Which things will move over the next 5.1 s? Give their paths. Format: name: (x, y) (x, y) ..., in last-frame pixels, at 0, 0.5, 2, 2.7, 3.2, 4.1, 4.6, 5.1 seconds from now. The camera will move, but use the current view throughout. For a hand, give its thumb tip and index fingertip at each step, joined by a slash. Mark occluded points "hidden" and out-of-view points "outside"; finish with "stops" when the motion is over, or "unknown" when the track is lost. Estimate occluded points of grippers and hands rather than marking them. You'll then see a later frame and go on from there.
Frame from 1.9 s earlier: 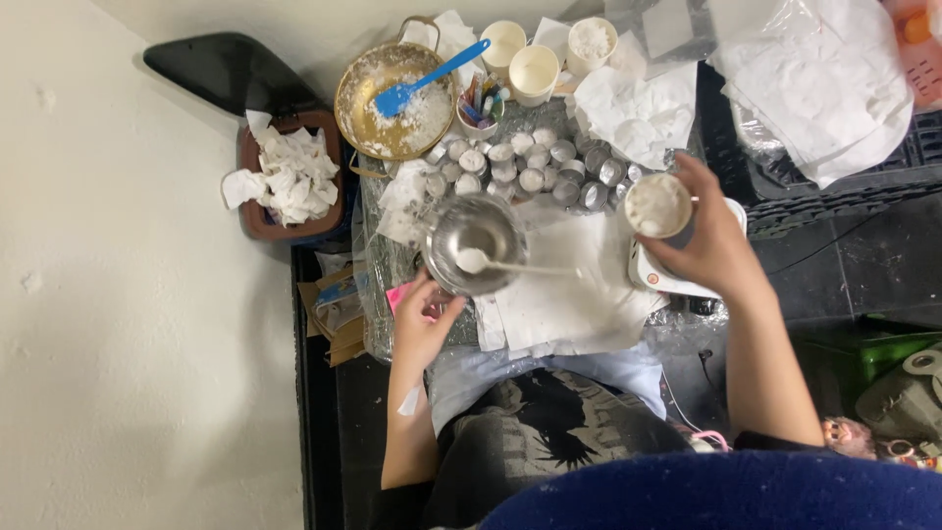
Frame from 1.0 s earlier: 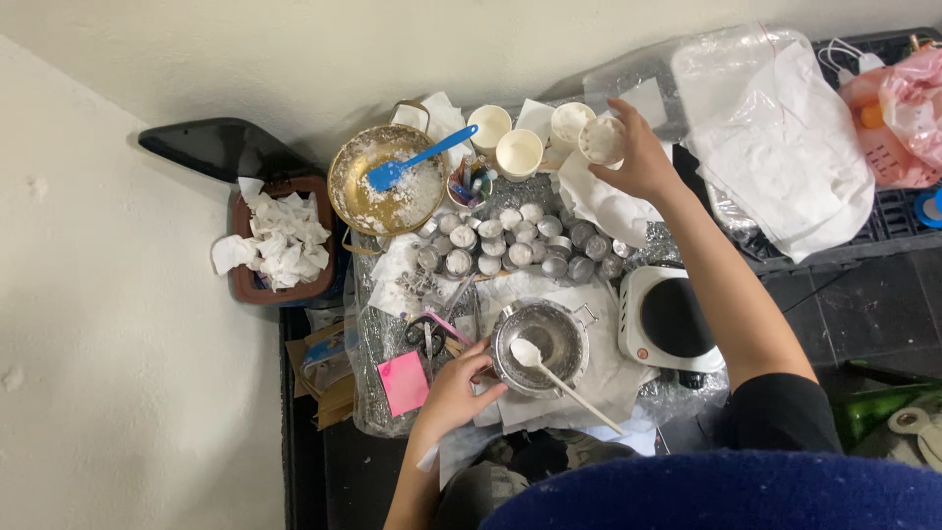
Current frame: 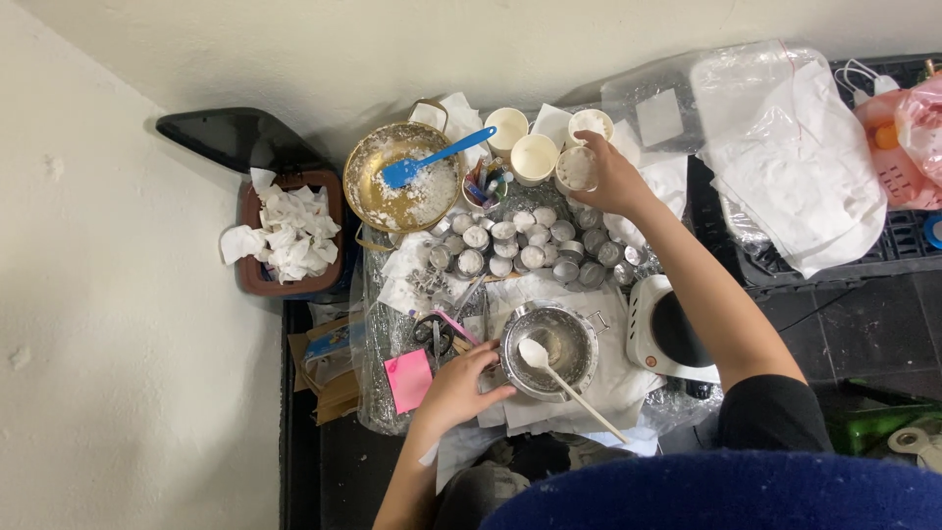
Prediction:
paper cup of white wax flakes: (578, 168) (612, 129) (575, 164) stops
crumpled white tissue: (621, 221) (615, 196) (444, 306) (394, 362) (388, 411) (382, 394) (432, 361) (447, 376)
left hand: (515, 393)/(500, 361) (593, 224)/(600, 187) (410, 315)/(405, 302) (365, 360)/(325, 333) (352, 406)/(306, 385) (335, 391)/(284, 377) (393, 357)/(371, 334) (524, 439)/(528, 434)
right hand: (570, 197)/(580, 133) (598, 160)/(624, 86) (590, 178)/(616, 126) (618, 392)/(626, 392) (539, 402)/(550, 394) (582, 437)/(595, 444) (639, 390)/(647, 387) (571, 412)/(572, 405)

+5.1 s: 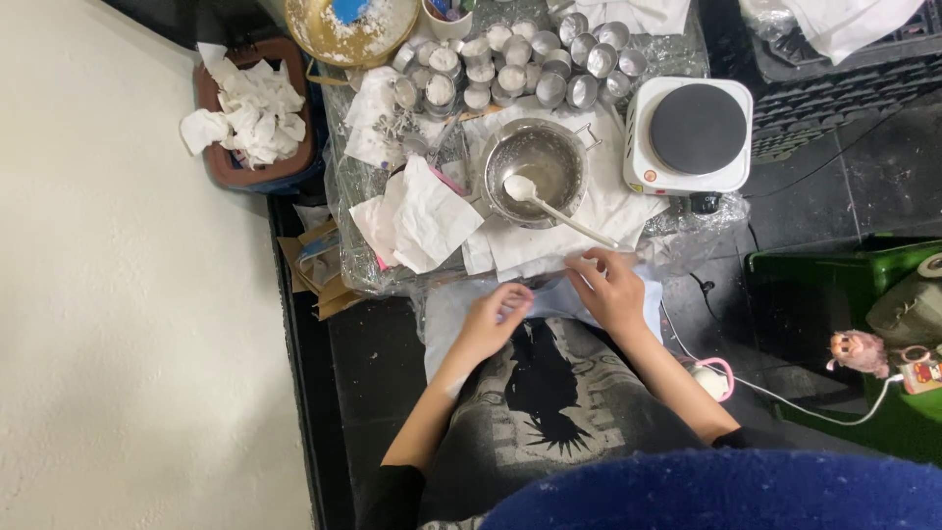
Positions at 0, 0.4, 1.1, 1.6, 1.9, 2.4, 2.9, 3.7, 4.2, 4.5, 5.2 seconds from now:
left hand: (526, 305)/(530, 302) (541, 294)/(547, 286) (532, 277)/(539, 262) (533, 279)/(542, 269) (537, 274)/(541, 271) (544, 286)/(535, 276) (528, 251)/(526, 240) (497, 228)/(496, 212) (502, 242)/(503, 231) (519, 251)/(513, 249) (512, 255)/(513, 236)
right hand: (570, 269)/(571, 259) (586, 275)/(599, 269) (656, 206)/(653, 191) (551, 272)/(545, 255) (554, 272)/(558, 262) (635, 278)/(631, 268) (638, 228)/(641, 225) (571, 256)/(572, 250) (597, 195)/(595, 180) (644, 202)/(650, 195) (609, 237)/(616, 228)

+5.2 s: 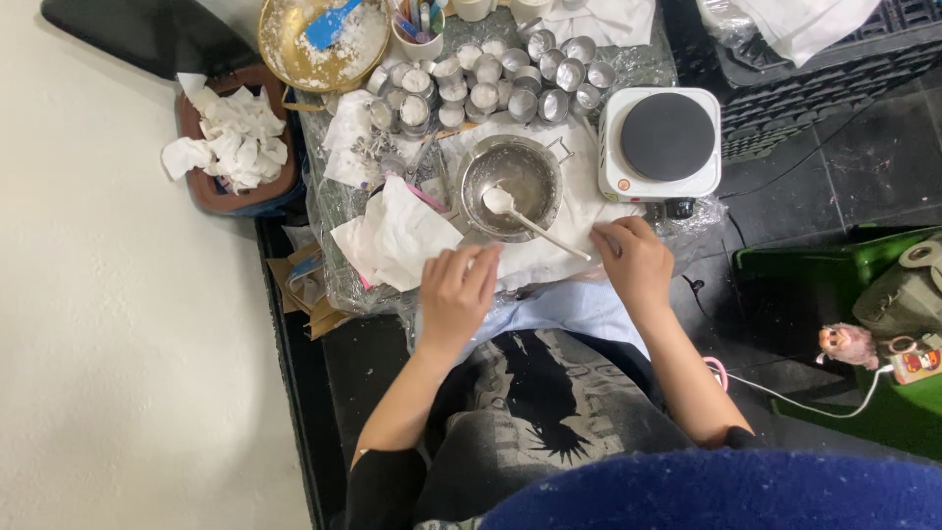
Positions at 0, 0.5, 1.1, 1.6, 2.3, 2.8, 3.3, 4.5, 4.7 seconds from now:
steel melting pot: (509, 187) (509, 187) (509, 187) (509, 187) (509, 187) (493, 181) (524, 162) (542, 131) (547, 55)
white plastic spoon: (531, 225) (531, 225) (531, 225) (531, 225) (531, 225) (518, 212) (548, 195) (570, 165) (585, 85)
crumpled white tissue: (408, 231) (408, 231) (408, 231) (408, 231) (386, 222) (384, 212) (391, 223) stops
gold pot with handles: (324, 38) (324, 38) (324, 38) (324, 38) (324, 38) (324, 38) (324, 38) (311, 15) (285, 37)
blue silicone spatula: (344, 10) (344, 10) (344, 10) (344, 10) (344, 10) (344, 10) (344, 10) outside outside
left hand: (495, 261)/(495, 243) (538, 279)/(540, 265) (542, 284)/(538, 275) (479, 215)/(483, 203) (406, 232)/(398, 205) (400, 207)/(390, 190) (401, 206)/(393, 189) (297, 86)/(279, 81) (262, 116)/(248, 105)
right hand: (592, 239)/(598, 229) (596, 233)/(602, 231) (604, 237)/(610, 234) (563, 182)/(531, 176) (617, 195)/(615, 168) (536, 196)/(541, 183) (568, 174)/(565, 170) (589, 138)/(579, 132) (601, 50)/(597, 50)

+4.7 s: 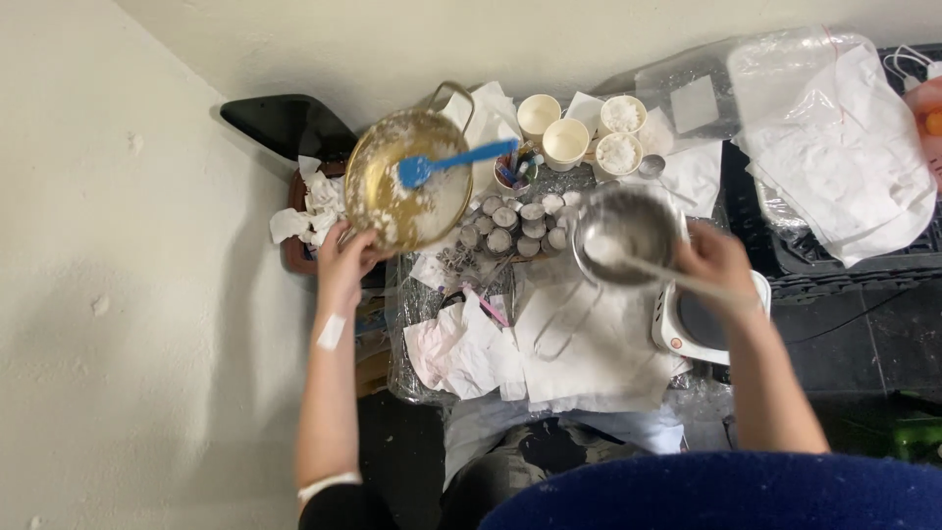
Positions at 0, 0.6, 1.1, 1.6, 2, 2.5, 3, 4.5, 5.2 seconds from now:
steel melting pot: (624, 236) (433, 146) (442, 154) stops
white plastic spoon: (656, 269) (463, 163) stops
gold pot with handles: (409, 180) (376, 332) (421, 342) (531, 307) (550, 313) (564, 341) stops
blue silicone spatula: (453, 160) (432, 321) (474, 337) (576, 319) (599, 320) (643, 354) (641, 343) (639, 328) (639, 328)
white paper cup: (565, 141) (565, 141) (565, 141) (565, 141) (565, 141) (565, 141) (578, 172) (569, 215) (523, 208)
white paper cup: (564, 159) (564, 159) (564, 159) (564, 159) (564, 159) (564, 159) (575, 186) (588, 222) (594, 177)
left hand: (372, 233)/(360, 219) (323, 384)/(315, 369) (368, 390)/(362, 370) (474, 327)/(464, 305) (503, 329)/(486, 305) (564, 183)/(576, 144) (574, 200)/(573, 147) (579, 238)/(561, 191) (531, 233)/(505, 184)
right hand: (671, 240)/(665, 235) (468, 138)/(463, 137) (468, 147)/(474, 138) (679, 317)/(680, 284) (639, 352)/(641, 335) (689, 371)/(678, 357) (694, 351)/(679, 339) (576, 244)/(578, 191) (577, 207)/(607, 150)

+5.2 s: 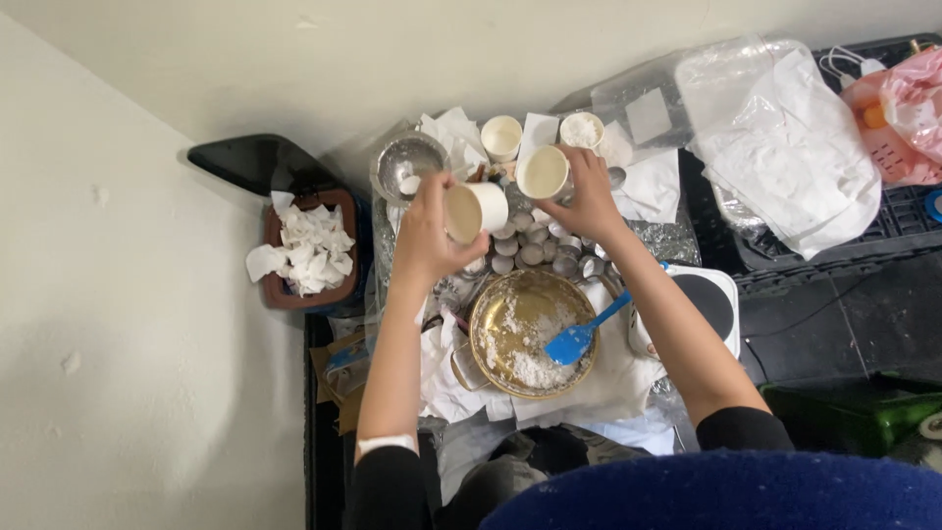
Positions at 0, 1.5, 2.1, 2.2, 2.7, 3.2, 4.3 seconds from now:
blue silicone spatula: (595, 322) (588, 316) (627, 347) (634, 353) (621, 337) (616, 338) (619, 347)
white paper cup: (473, 211) (469, 371) (474, 397) (478, 401) (482, 413) (489, 403) (477, 410)
white paper cup: (543, 174) (522, 210) stops
left hand: (484, 233)/(455, 188) (489, 354)/(451, 320) (499, 365)/(453, 336) (502, 366)/(455, 339) (505, 375)/(456, 349) (509, 364)/(464, 332) (503, 379)/(453, 341)
right hand: (534, 203)/(557, 145) (595, 321)/(590, 301) (654, 346)/(660, 337) (652, 351)/(659, 343) (652, 344)/(650, 334) (657, 333)/(653, 327) (690, 351)/(678, 347)

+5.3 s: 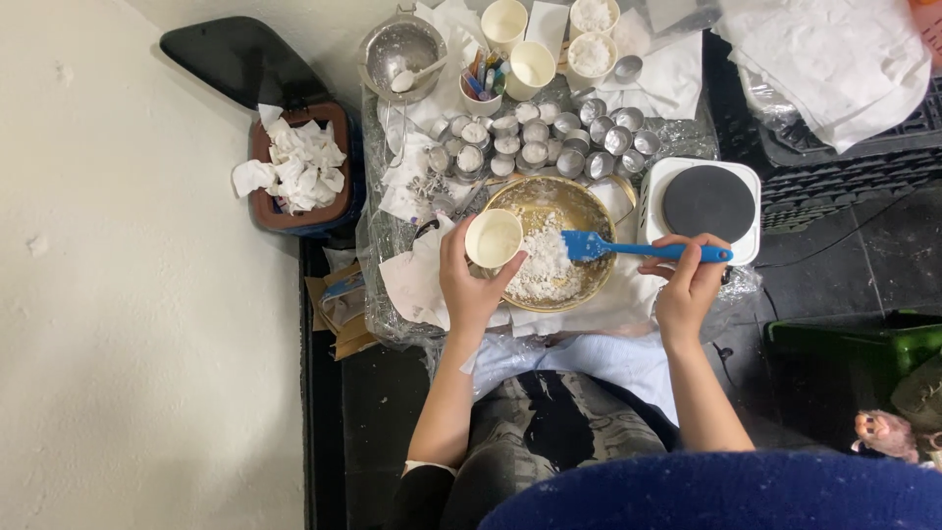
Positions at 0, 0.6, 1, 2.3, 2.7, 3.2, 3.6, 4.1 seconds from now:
blue silicone spatula: (640, 249) (594, 268) (637, 244) (547, 238) (586, 232) (625, 255) (600, 285) (634, 257)
white paper cup: (493, 238) (501, 241) (488, 248) (503, 269) (503, 266) (507, 263) (521, 261) (506, 258)
left hand: (522, 253)/(473, 218) (532, 255)/(481, 218) (515, 267)/(467, 226) (527, 282)/(483, 247) (528, 276)/(478, 244) (533, 272)/(481, 240) (547, 272)/(493, 235) (534, 269)/(481, 235)
right hand: (695, 244)/(690, 240) (641, 260)/(633, 258) (709, 249)/(701, 245) (575, 253)/(569, 243) (607, 252)/(602, 241) (660, 221)/(648, 235) (644, 276)/(639, 279) (703, 264)/(694, 260)

